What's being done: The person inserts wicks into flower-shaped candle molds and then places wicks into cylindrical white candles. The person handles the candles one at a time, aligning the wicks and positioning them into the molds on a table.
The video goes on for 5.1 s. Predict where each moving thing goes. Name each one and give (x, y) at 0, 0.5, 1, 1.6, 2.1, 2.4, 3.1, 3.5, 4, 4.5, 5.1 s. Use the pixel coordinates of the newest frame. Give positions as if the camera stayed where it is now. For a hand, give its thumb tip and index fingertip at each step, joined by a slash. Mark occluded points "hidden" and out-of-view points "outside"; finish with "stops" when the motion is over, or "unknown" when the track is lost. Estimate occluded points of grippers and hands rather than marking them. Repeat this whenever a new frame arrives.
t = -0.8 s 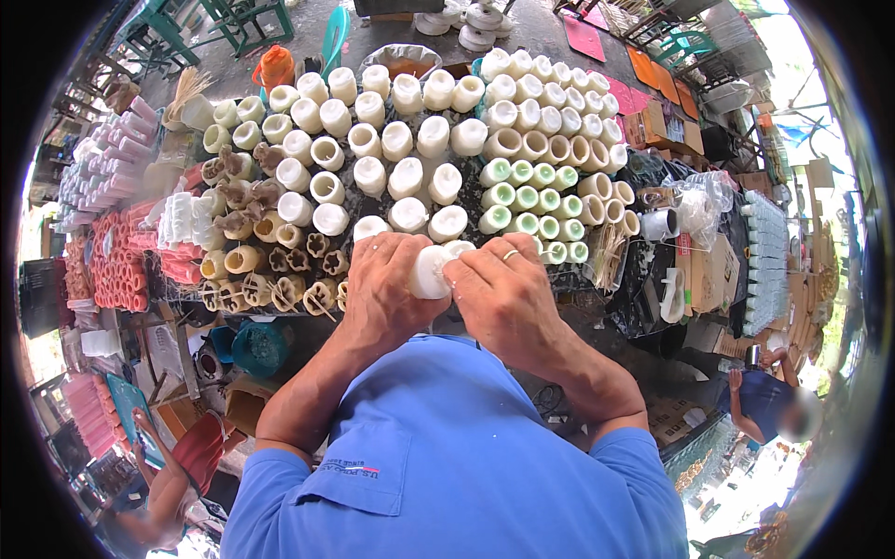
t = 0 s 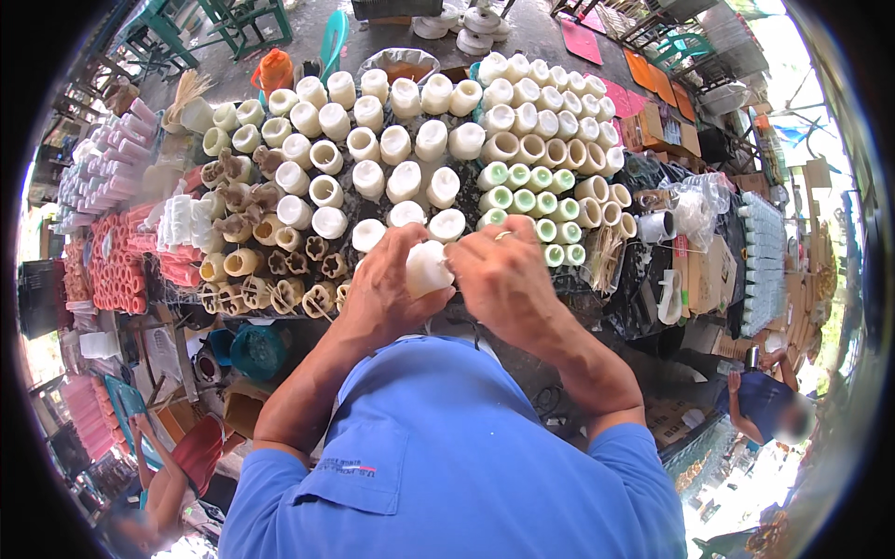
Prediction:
white cylindrical candle mold: (427, 268) (384, 233) (391, 235) (414, 225) (416, 236) (407, 275) (369, 206) stops
white cylindrical candle mold: (368, 179) (368, 179) (368, 179) (368, 179) (368, 179) (368, 179) (368, 179) (368, 179) (377, 180) (379, 178) (380, 156)
left hand: (446, 286)/(425, 236) (353, 200)/(395, 198) (358, 208)/(391, 200) (373, 199)/(383, 197) (383, 218)/(379, 207) (377, 265)/(380, 260) (357, 269)/(349, 265) (354, 267)/(345, 261) (354, 280)/(345, 271) (388, 226)/(378, 203) (359, 214)/(361, 208)
right hand: (459, 273)/(452, 255) (412, 262)/(410, 248) (395, 241)/(394, 232) (405, 238)/(414, 214) (456, 259)/(452, 249) (435, 281)/(441, 261) (375, 217)/(369, 189) (374, 183)/(388, 166) (376, 181)/(400, 170) (378, 180)/(400, 164) (389, 151)/(417, 146)

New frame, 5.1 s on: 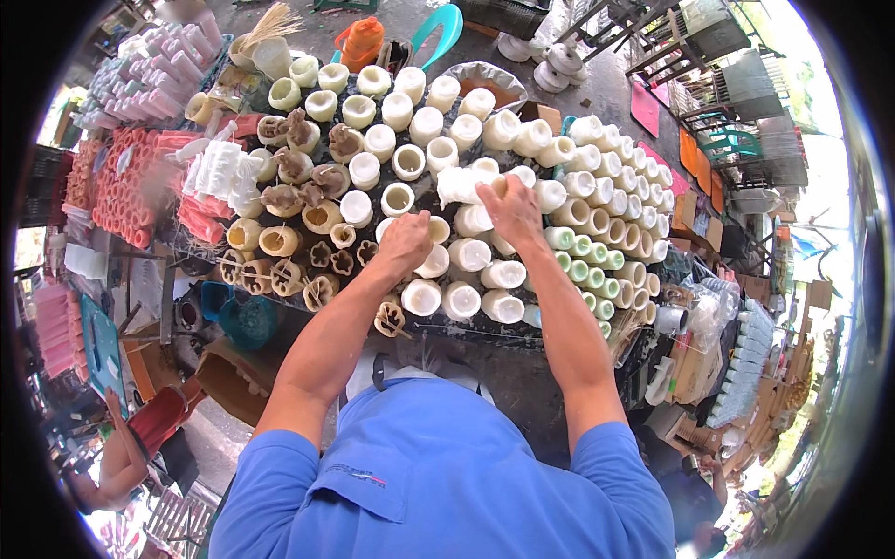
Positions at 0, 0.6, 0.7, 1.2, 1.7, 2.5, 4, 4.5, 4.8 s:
white cylindrical candle mold: (467, 184) (515, 280) (525, 281) (570, 291) (564, 294) (574, 310) (523, 273) stops
left hand: (422, 232)/(423, 225) (501, 240)/(512, 233) (509, 244)/(514, 254) (554, 238)/(540, 239) (556, 243)/(552, 263) (542, 247)/(527, 237) (517, 294)/(503, 265) (512, 263)/(507, 271) (513, 266)/(507, 265)
right hand: (480, 185)/(503, 187) (532, 304)/(533, 281) (533, 304)/(537, 280) (582, 313)/(586, 304) (578, 309)/(573, 295) (588, 324)/(582, 309) (520, 271)/(525, 264) (540, 260)/(527, 265) (537, 258)/(534, 270)

